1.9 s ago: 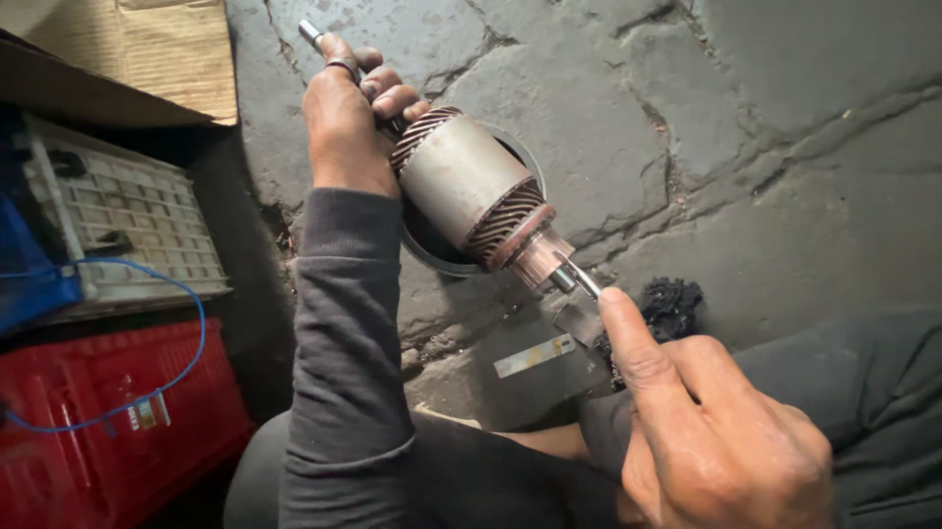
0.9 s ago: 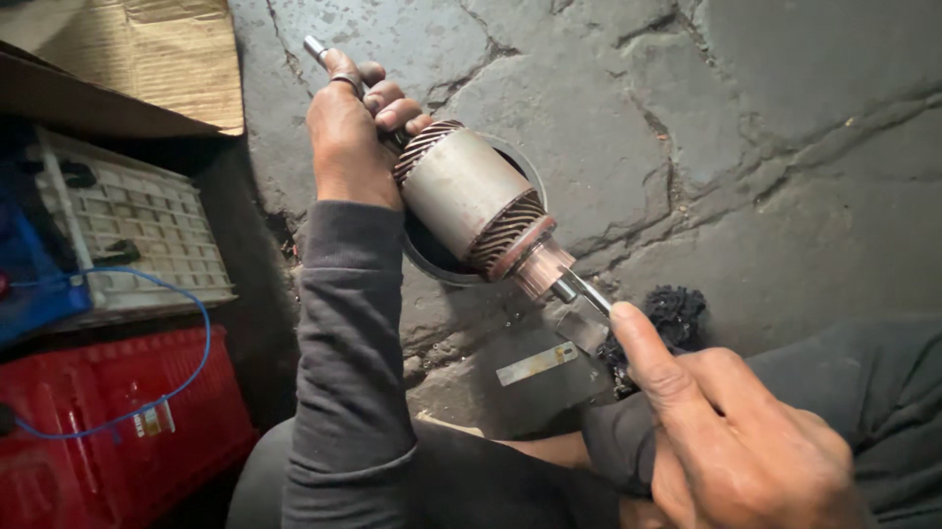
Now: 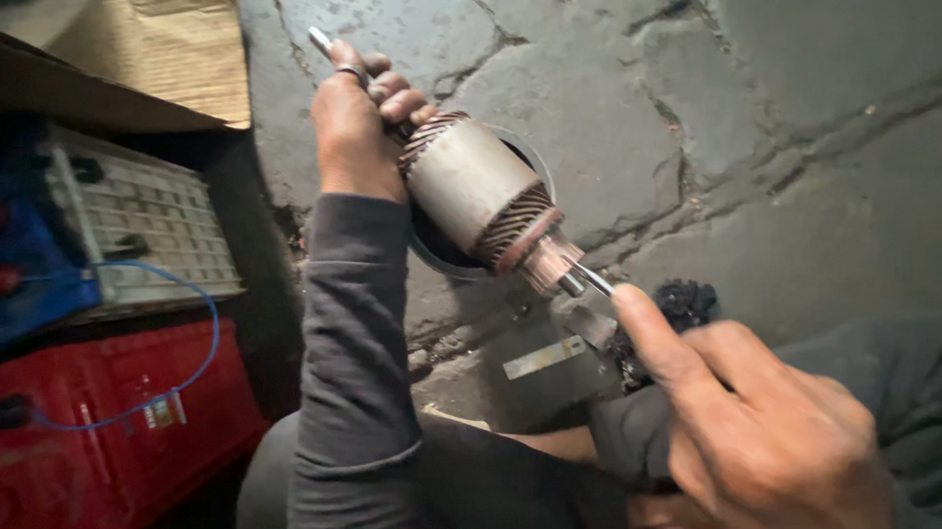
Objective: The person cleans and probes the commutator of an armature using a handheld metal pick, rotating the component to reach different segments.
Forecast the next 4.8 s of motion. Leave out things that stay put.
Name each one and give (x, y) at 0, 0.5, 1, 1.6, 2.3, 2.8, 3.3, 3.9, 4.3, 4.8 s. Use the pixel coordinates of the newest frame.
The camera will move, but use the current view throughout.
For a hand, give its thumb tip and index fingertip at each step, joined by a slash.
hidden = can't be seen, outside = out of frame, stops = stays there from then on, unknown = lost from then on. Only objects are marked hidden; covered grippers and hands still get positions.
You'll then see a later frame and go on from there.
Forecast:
motor armature with copper commutator: (473, 187) (470, 189) (469, 187) (471, 189) (459, 193) (471, 197) (471, 194) (454, 187) (456, 200) (487, 154)
slim metal utility knife (pick): (639, 314) (648, 315) (644, 312) (646, 314) (633, 311) (817, 180) (822, 187) (865, 153) (859, 152) (812, 228)
left hand: (325, 41)/(375, 64) (332, 39)/(377, 66) (333, 40)/(377, 63) (332, 43)/(379, 67) (316, 45)/(362, 66) (319, 40)/(365, 61) (317, 30)/(367, 55) (341, 63)/(374, 77) outside/(386, 35) outside/(370, 22)
right hand: (706, 392)/(637, 303) (725, 384)/(637, 292) (699, 388)/(639, 295) (725, 392)/(640, 305) (701, 386)/(626, 294) (828, 206)/(819, 161) (831, 218)/(824, 183) (872, 177)/(869, 129) (855, 171)/(849, 126) (812, 254)/(801, 193)

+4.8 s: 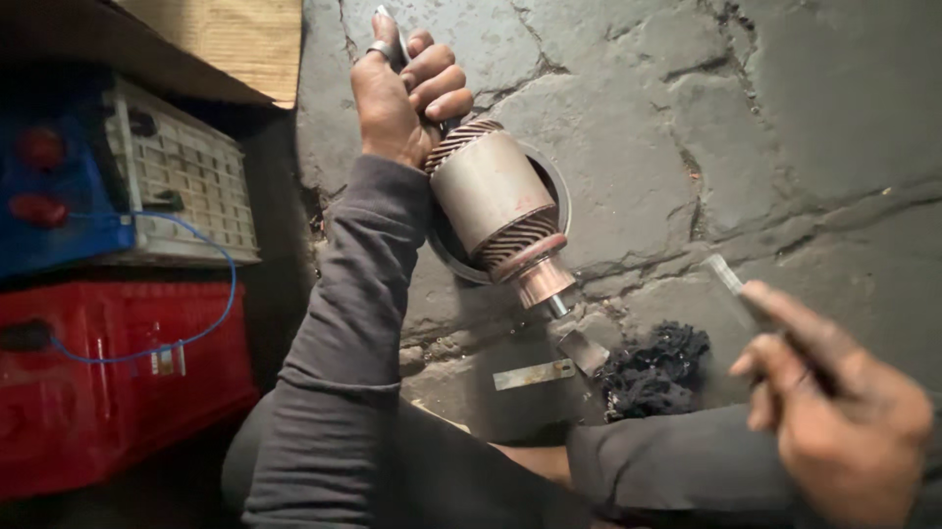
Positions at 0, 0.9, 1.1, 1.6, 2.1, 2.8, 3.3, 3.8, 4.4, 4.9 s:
motor armature with copper commutator: (492, 190) (529, 176) (530, 175) (536, 175) stops
slim metal utility knife (pick): (768, 323) (601, 368) (596, 368) (605, 369) (598, 372) (594, 373) (586, 363) (581, 360) (586, 356) (583, 344)
left hand: (371, 10)/(410, 47) (416, 33)/(426, 49) (415, 31)/(426, 50) (414, 36)/(430, 61) (417, 37)/(431, 63) (417, 34)/(432, 66) (420, 30)/(431, 64) (422, 38)/(431, 62) (430, 33)/(439, 51) (426, 33)/(443, 52)
right hand: (765, 347)/(763, 290) (617, 397)/(601, 350) (614, 408)/(589, 352) (622, 405)/(605, 352) (618, 398)/(591, 355) (624, 398)/(579, 350) (612, 397)/(573, 346) (607, 392)/(561, 342) (613, 403)/(566, 340) (609, 388)/(569, 334)

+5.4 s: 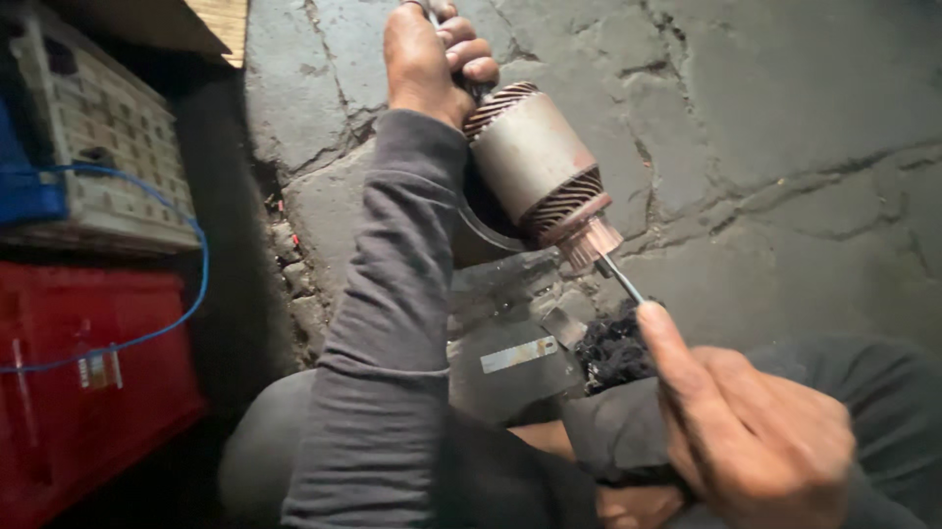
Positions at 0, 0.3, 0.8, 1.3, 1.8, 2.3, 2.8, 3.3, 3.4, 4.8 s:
slim metal utility knife (pick): (656, 323) (680, 321) (678, 322) (670, 328) (665, 328) (660, 330) (656, 319) (653, 319) (648, 320) (655, 329)
left hand: (428, 4)/(441, 10) (427, 1)/(441, 15) outside/(443, 16) outside/(441, 14) outside/(442, 13) outside/(443, 14) outside/(449, 13) outside/(454, 12) outside/(449, 12) outside/(447, 12)
right hand: (676, 357)/(646, 304) (693, 353)/(683, 305) (692, 350)/(682, 300) (686, 365)/(669, 309) (684, 365)/(667, 309) (679, 360)/(658, 305) (678, 362)/(655, 308) (689, 362)/(654, 307) (674, 361)/(652, 305) (649, 357)/(661, 306)

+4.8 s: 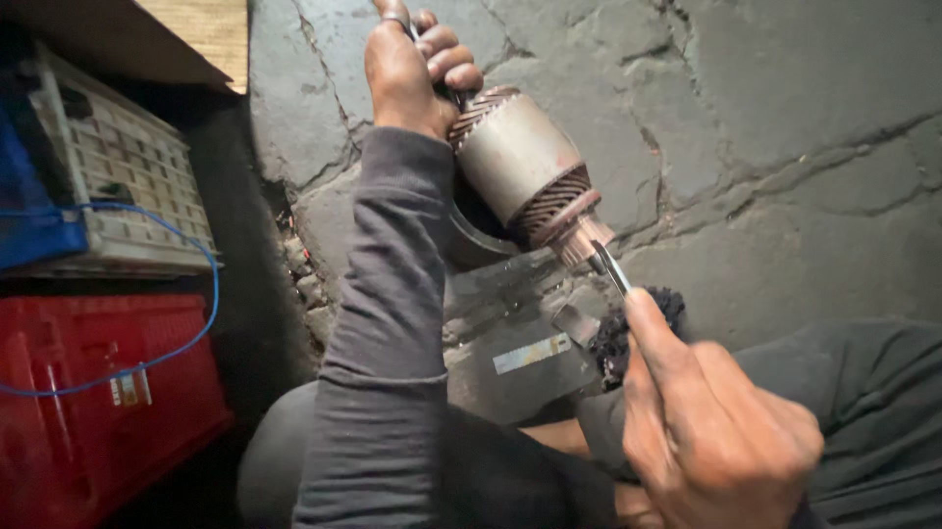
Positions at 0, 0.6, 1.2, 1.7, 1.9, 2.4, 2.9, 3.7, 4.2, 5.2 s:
motor armature with copper commutator: (518, 153) (519, 158) (516, 157) (513, 159) (511, 159) (505, 158) (504, 155) (502, 161) (496, 172) (493, 170)
slim metal utility knife (pick): (639, 312) (644, 315) (638, 306) (651, 313) (645, 306) (638, 296) (644, 298) (652, 297) (635, 298) (666, 302)
right hand: (638, 339)/(639, 288) (652, 338)/(644, 293) (661, 348)/(656, 290) (701, 375)/(633, 301) (704, 381)/(633, 294) (711, 384)/(641, 295) (691, 362)/(621, 286) (708, 364)/(648, 279) (698, 356)/(645, 285) (698, 338)/(666, 285)

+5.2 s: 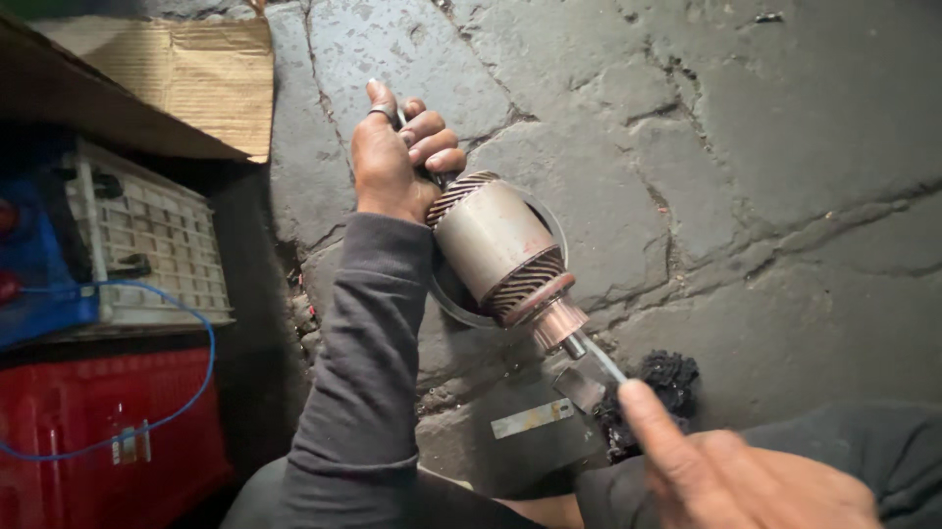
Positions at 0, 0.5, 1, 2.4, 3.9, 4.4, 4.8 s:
motor armature with copper commutator: (495, 237) (494, 236) (496, 234) (491, 229) (493, 236) (482, 259) (484, 339)
slim metal utility knife (pick): (640, 398) (639, 402) (635, 399) (623, 385) (621, 398) (615, 399) (570, 423)
left hand: (367, 80)/(408, 109) (365, 79)/(408, 108) (368, 80)/(411, 107) (362, 75)/(407, 102) (368, 78)/(408, 109) (371, 106)/(397, 146) (406, 234)/(437, 244)
right hand: (676, 435)/(635, 385) (679, 440)/(647, 390) (651, 456)/(624, 379) (645, 425)/(626, 370) (671, 461)/(607, 379) (672, 464)/(624, 396) (631, 400)/(601, 352)

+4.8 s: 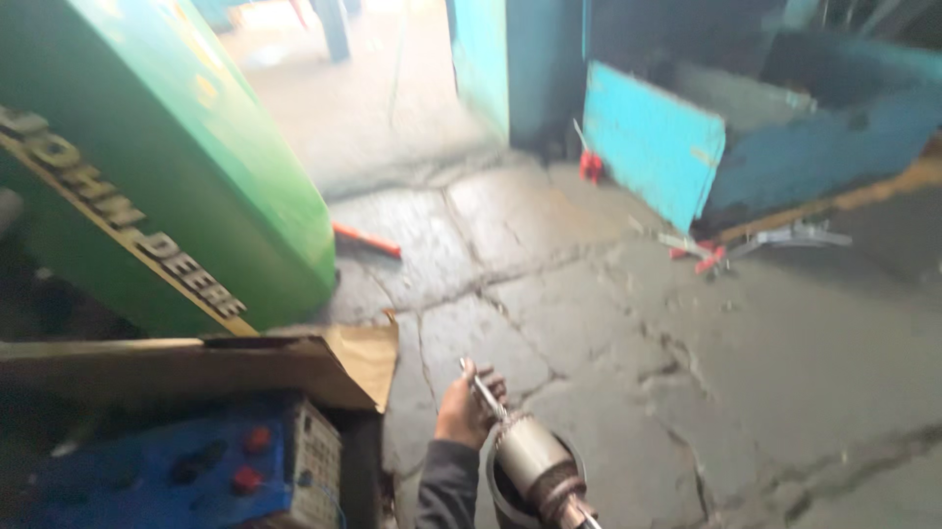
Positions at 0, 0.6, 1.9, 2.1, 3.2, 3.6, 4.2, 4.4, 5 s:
motor armature with copper commutator: (528, 453) (537, 366) (573, 341) (573, 341) (522, 338) (527, 345) (527, 339) (524, 332) (532, 337)
slim metal utility knife (pick): (592, 522) (593, 419) (762, 270) (695, 390) (668, 458) (662, 462) (616, 427) (618, 425) (624, 432)
left hand: (465, 361)/(489, 369) (457, 325)/(475, 307) (641, 358)/(647, 332) (593, 268)/(587, 262) (571, 300)/(557, 299) (601, 295)/(565, 302) (585, 279)/(562, 299) (583, 279)/(563, 296) (585, 281)/(571, 294)
right hand: (642, 503)/(614, 459) (611, 408)/(594, 386) (759, 277)/(744, 262) (698, 404)/(688, 372) (680, 484)/(674, 435) (682, 492)/(671, 443) (628, 443)/(621, 415) (628, 447)/(621, 416) (666, 479)/(612, 418)

